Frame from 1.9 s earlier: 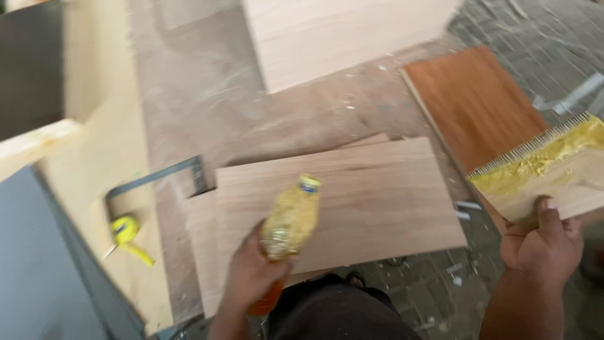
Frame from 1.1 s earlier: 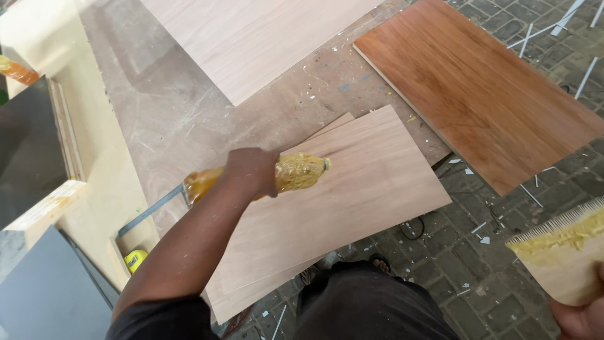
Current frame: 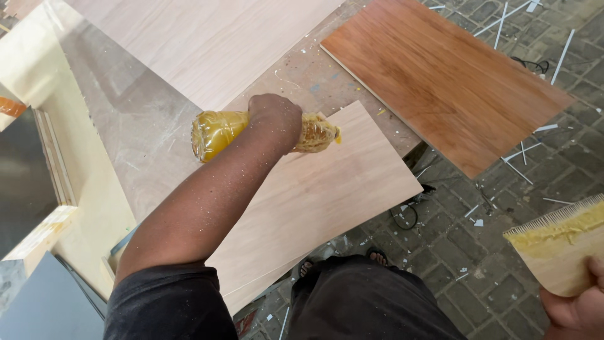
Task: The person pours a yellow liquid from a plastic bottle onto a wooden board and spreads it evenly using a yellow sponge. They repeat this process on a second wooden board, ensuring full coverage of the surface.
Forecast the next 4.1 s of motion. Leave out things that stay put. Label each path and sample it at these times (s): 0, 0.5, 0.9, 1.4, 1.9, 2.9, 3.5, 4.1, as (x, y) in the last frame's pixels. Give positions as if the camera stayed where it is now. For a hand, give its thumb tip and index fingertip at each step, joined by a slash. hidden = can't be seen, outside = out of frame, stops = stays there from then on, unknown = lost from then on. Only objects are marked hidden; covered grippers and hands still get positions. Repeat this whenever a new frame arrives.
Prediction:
plastic bottle of yellow glue: (264, 134) (226, 175) (170, 248) (162, 255) (150, 160) (166, 156) stops
yellow glue spreader: (562, 246) (537, 225) (443, 188) (256, 199) (315, 229) (354, 151) (390, 193) (337, 125)
left hand: (288, 150)/(292, 124) (242, 190)/(238, 167) (190, 258)/(185, 225) (180, 266)/(173, 232) (176, 166)/(145, 155) (304, 267)/(271, 236) (309, 274)/(276, 245) (302, 279)/(272, 251)
right hand: (598, 262)/(553, 272) (560, 235)/(562, 220) (449, 194)/(456, 182) (269, 218)/(262, 201) (316, 229)/(323, 225) (366, 151)/(359, 154) (421, 200)/(398, 191) (350, 131)/(336, 127)

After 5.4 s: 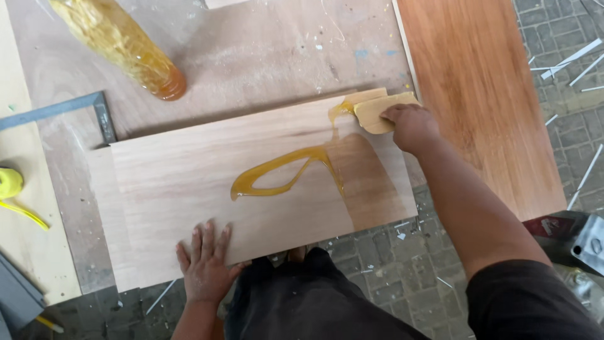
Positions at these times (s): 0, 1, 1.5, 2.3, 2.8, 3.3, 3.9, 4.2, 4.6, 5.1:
yellow glue spreader: (382, 112) (355, 124) (350, 106) (357, 176) (314, 111) (324, 144) (348, 248) (330, 213) (364, 144) (294, 172)
left hand: (249, 263)/(227, 228) (253, 266)/(231, 227) (254, 260)/(230, 225) (255, 261)/(233, 226) (260, 260)/(237, 225) (255, 261)/(235, 223) (259, 270)/(235, 235) (219, 292)/(201, 269) (142, 325)/(147, 309) (160, 290)/(142, 276)
right hand: (406, 128)/(382, 114) (376, 138)/(356, 124) (366, 127)/(348, 107) (386, 185)/(364, 174) (340, 119)/(327, 104) (347, 150)/(334, 143) (372, 264)/(355, 242) (346, 233)/(341, 215) (400, 179)/(390, 170) (313, 198)/(307, 171)

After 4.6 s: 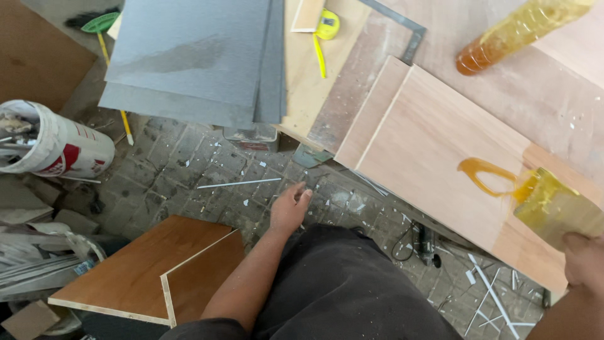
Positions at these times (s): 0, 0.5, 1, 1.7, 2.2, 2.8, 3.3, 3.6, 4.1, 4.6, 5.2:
yellow glue spreader: (557, 210) (554, 185) (507, 153) (508, 161) (488, 257) (488, 131) (489, 141) (464, 221) (514, 209) (500, 159) (483, 154)
light plywood board: (481, 175) (481, 175) (481, 175) (481, 175) (481, 175) (481, 175) (481, 175) (481, 175) (481, 173) (464, 177) (447, 167)
left hand: (309, 192)/(303, 185) (354, 180)/(339, 160) (390, 191)/(385, 152) (386, 196)/(379, 153) (387, 196)/(379, 154) (384, 196)/(382, 151) (386, 199)/(378, 154) (385, 197)/(376, 154) (371, 216)/(355, 182) (331, 186)/(326, 192) (325, 166)/(324, 146)
right hand: (569, 255)/(566, 243) (567, 211)/(557, 191) (520, 174)/(508, 158) (531, 184)/(514, 168) (522, 277)/(494, 262) (513, 158)/(486, 137) (504, 159)/(493, 145) (485, 239)/(465, 228) (535, 236)/(521, 212) (521, 188)/(504, 164) (483, 153)/(483, 149)

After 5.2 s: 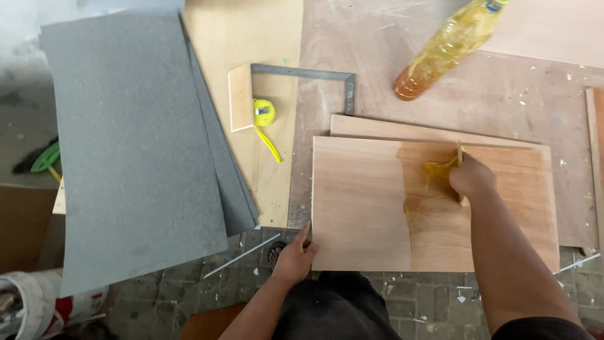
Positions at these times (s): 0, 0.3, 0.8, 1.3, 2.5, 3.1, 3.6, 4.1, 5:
yellow glue spreader: (459, 170) (389, 151) (325, 129) (451, 194) (409, 237) (329, 230) (422, 221) (376, 226) (401, 194)
left hand: (318, 246)/(308, 222) (317, 245)/(310, 222) (314, 243)/(309, 222) (317, 235)/(312, 215) (322, 246)/(317, 226) (296, 249)/(303, 251) (307, 257)/(311, 243) (309, 250)/(318, 243) (313, 258)/(318, 245)
right hand: (459, 172)/(456, 163) (388, 150)/(389, 145) (327, 128)/(340, 121) (462, 214)/(465, 200) (419, 264)/(408, 246) (333, 253)/(332, 234) (427, 250)/(426, 227) (385, 250)/(390, 234) (401, 218)/(400, 205)

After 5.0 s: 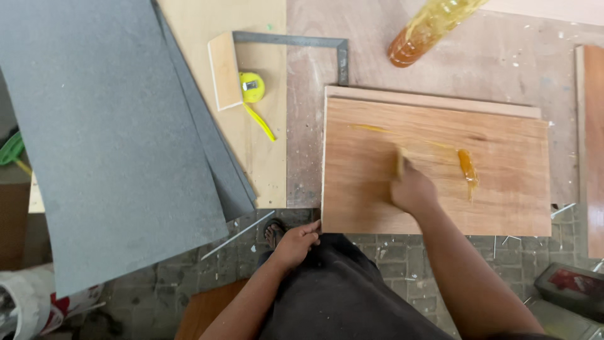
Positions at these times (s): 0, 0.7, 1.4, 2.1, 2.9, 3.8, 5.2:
yellow glue spreader: (400, 164) (408, 137) (329, 110) (428, 115) (338, 77) (346, 119) (332, 75)
right hand: (401, 189)/(399, 176) (422, 159)/(412, 158) (326, 109)/(327, 92) (445, 120)/(442, 107) (328, 69)/(346, 61) (341, 120)/(344, 114) (335, 68)/(341, 59)

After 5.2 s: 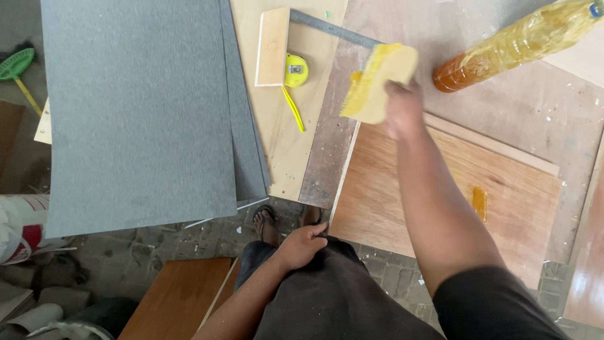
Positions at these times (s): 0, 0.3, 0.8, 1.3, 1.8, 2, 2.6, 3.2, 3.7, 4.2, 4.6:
yellow glue spreader: (379, 83) (447, 170) (412, 173) (387, 259) (430, 243) (440, 233) (321, 211) (553, 215) (504, 177) (509, 179) (502, 259)
left hand: (327, 238)/(328, 221) (328, 235)/(329, 218) (318, 232)/(325, 222) (324, 221)/(332, 229) (320, 222)/(326, 220) (319, 218)/(325, 220) (279, 220)/(290, 226) (339, 253)/(342, 245) (418, 260)/(419, 256) (415, 257)/(416, 256) (412, 255)/(414, 251)
right hand: (385, 77)/(393, 70) (448, 182)/(449, 168) (422, 195)/(413, 174) (416, 280)/(386, 258) (441, 266)/(434, 247) (434, 249)/(440, 228) (332, 222)/(327, 215) (562, 235)/(549, 226) (525, 191)/(504, 177) (520, 197)/(507, 180) (525, 277)/(502, 258)

